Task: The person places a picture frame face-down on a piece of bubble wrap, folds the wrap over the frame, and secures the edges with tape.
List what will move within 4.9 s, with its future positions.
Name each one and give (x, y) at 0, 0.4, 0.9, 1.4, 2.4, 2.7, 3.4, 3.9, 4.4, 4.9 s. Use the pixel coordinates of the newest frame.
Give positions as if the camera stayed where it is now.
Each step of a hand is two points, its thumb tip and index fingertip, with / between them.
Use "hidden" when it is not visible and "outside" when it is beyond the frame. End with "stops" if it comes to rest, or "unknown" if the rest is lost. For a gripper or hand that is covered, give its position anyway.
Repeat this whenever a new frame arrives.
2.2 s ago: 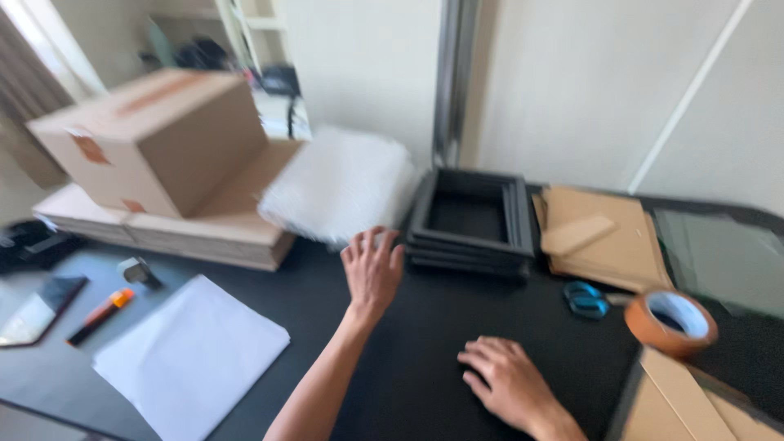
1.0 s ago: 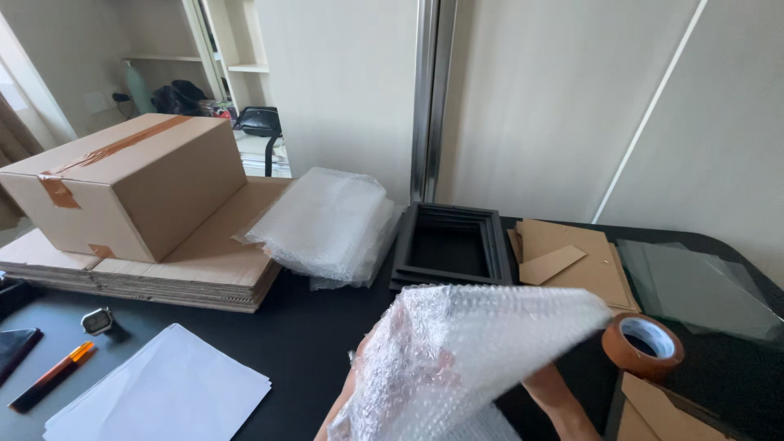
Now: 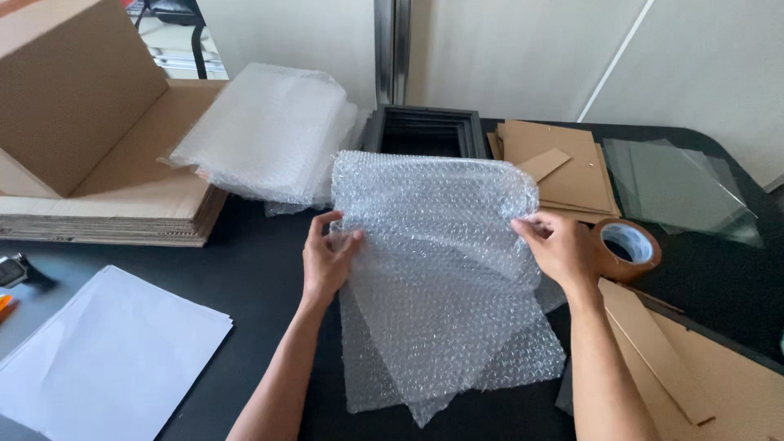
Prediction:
long bubble wrap sheet: (435, 269) (445, 276) (491, 267) (454, 280) (445, 275) (444, 286) (440, 305) (444, 244) (440, 237) (437, 248)
left hand: (362, 237)/(334, 212) (381, 228)/(374, 216) (439, 271)/(421, 210) (389, 280)/(384, 270) (432, 288)/(440, 286) (402, 271)/(421, 242) (389, 233)/(369, 209) (391, 131)/(354, 108) (416, 290)/(408, 264) (422, 306)/(417, 268)
right hand: (507, 228)/(520, 229) (485, 227)/(513, 202) (497, 231)/(493, 207) (522, 250)/(543, 238) (436, 333)/(452, 281) (461, 283)/(458, 258) (570, 390)/(582, 374) (428, 230)/(432, 174) (434, 244)/(437, 242) (438, 290)/(443, 262)

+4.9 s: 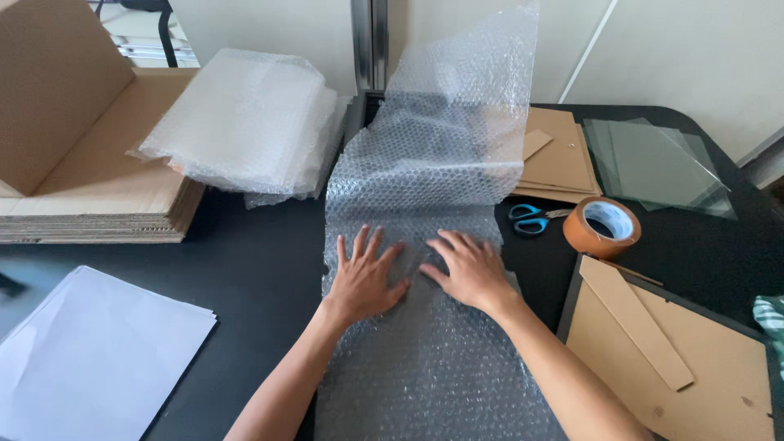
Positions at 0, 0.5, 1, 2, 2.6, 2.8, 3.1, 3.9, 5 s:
long bubble wrap sheet: (423, 233) (441, 267) (424, 205) stops
black picture frame with dog photo: (671, 365) (671, 365) (671, 365) (764, 370) (464, 341) (433, 330) (415, 306) (429, 308) (427, 307)
left hand: (408, 290)/(402, 253) (427, 292)/(422, 268) (562, 339)/(559, 317) (599, 312)/(581, 297) (387, 250)/(411, 278) (370, 293)/(365, 317) (368, 289)/(363, 315) (361, 302)/(349, 317) (372, 297)/(345, 319)
right hand: (424, 273)/(428, 245) (455, 304)/(457, 272) (732, 361)/(761, 351) outside (543, 250)/(533, 242) (511, 213)/(503, 218) (499, 239)/(494, 244) (487, 270)/(504, 253) (487, 271)/(504, 258)

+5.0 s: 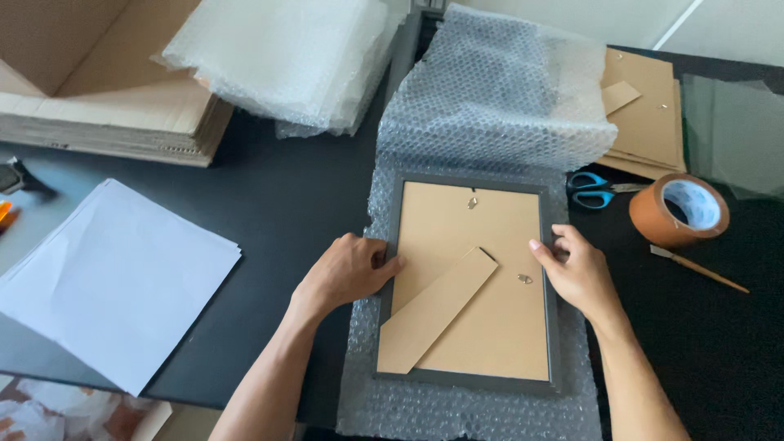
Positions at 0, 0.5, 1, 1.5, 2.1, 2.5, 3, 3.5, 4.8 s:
long bubble wrap sheet: (480, 159) (480, 159) (480, 159) (480, 159) (480, 159) (480, 159) (480, 159) (480, 159) (496, 239)
black picture frame with dog photo: (468, 279) (473, 282) (473, 286) (471, 289) (474, 293) (474, 295) (475, 294) (474, 303) (474, 303)
left hand: (406, 258)/(375, 276) (404, 258)/(375, 277) (406, 262)/(381, 266) (399, 261)/(380, 265) (401, 263)/(379, 270) (405, 261)/(385, 263) (405, 267)/(390, 260) (465, 420)/(448, 417) outside/(444, 430)
right hand: (536, 243)/(556, 230) (542, 246)/(555, 238) (543, 248)/(551, 239) (543, 250)/(551, 243) (544, 248)/(549, 239) (545, 249)/(551, 240) (543, 249)/(550, 239) (490, 316)/(493, 284) outside/(485, 423)

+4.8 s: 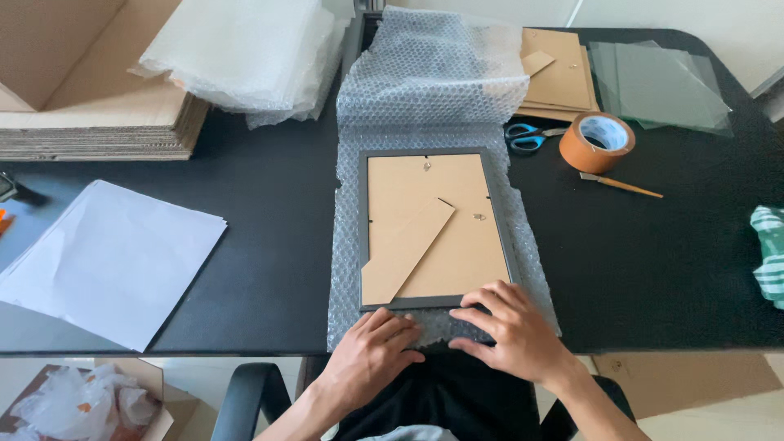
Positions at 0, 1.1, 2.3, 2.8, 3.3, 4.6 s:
left hand: (424, 358)/(420, 331) (422, 332)/(408, 330) (386, 327)/(388, 324) (386, 285)/(383, 274) (355, 281)/(372, 273) (373, 319)/(354, 258)
right hand: (451, 346)/(452, 315) (462, 325)/(451, 311) (481, 335)/(463, 325) (476, 286)/(479, 283) (483, 280)/(486, 273) (490, 324)/(507, 258)

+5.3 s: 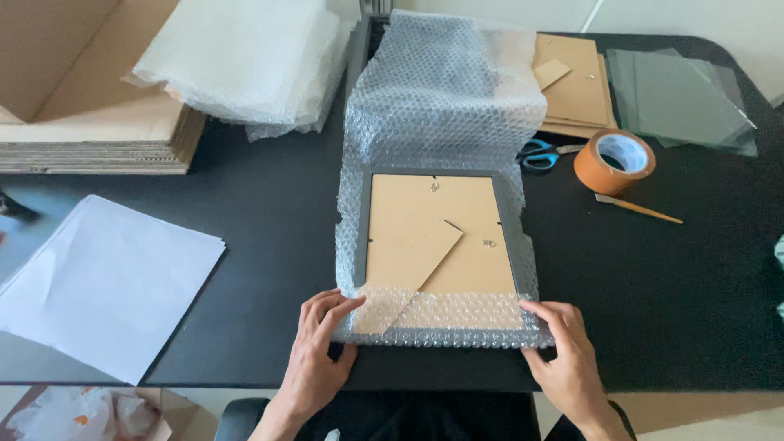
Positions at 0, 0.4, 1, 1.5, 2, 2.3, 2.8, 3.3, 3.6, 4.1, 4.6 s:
long bubble wrap sheet: (435, 159) (437, 153) (447, 177) (457, 226) (459, 165) (452, 173) (441, 207) (438, 217) stops
black picture frame with dog photo: (439, 251) (441, 245) (457, 264) (494, 317) (459, 186) (452, 190) (444, 251) (443, 278) stops
left hand: (348, 345)/(362, 298) (338, 317)/(358, 297) (312, 306)/(348, 286) (340, 349)/(356, 325) (355, 106)/(326, 146) (361, 87)/(362, 121) (361, 162)/(355, 188) (365, 192)/(347, 215) (366, 194)/(347, 195) (359, 188)/(346, 178) (356, 201)/(342, 178)
right hand: (523, 346)/(522, 300) (543, 321)/(540, 299) (582, 316)/(580, 296) (647, 337)/(654, 313) (593, 122)/(604, 124) (542, 92)/(551, 110) (498, 162)/(505, 176) (495, 192)/(510, 203) (503, 197)/(524, 220) (503, 192)/(528, 216) (505, 198)/(524, 217)

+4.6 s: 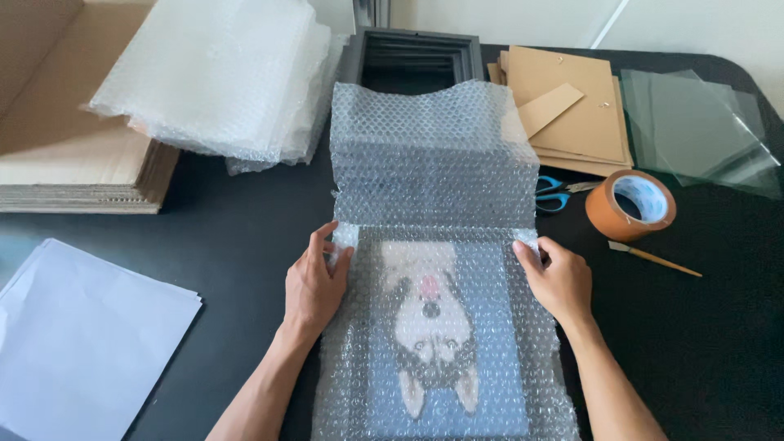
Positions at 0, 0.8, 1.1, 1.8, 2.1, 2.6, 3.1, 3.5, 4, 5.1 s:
long bubble wrap sheet: (437, 263) (435, 260) (436, 261) (437, 263) (435, 266) (447, 313) (441, 342) (438, 341) (442, 316) (442, 316)
roll of brown packing tape: (630, 205) (630, 205) (630, 205) (630, 205) (630, 205) (630, 205) (630, 205) (630, 205) (631, 205) (478, 225)
left hand: (348, 252)/(332, 224) (349, 244)/(345, 214) (402, 246)/(399, 228) (417, 229)/(407, 222) (361, 184)/(318, 158) (375, 275)/(359, 249) (347, 375)/(348, 366) (427, 437)/(419, 378) (483, 356)/(473, 338) (477, 257)/(449, 210)
right hand: (512, 247)/(531, 266) (520, 242)/(532, 239) (464, 247)/(466, 229) (487, 186)/(506, 177) (510, 176)/(541, 153) (549, 283)/(583, 209) (535, 376)/(556, 289) outside/(499, 397) (609, 234)/(640, 196) (494, 270)/(500, 258)

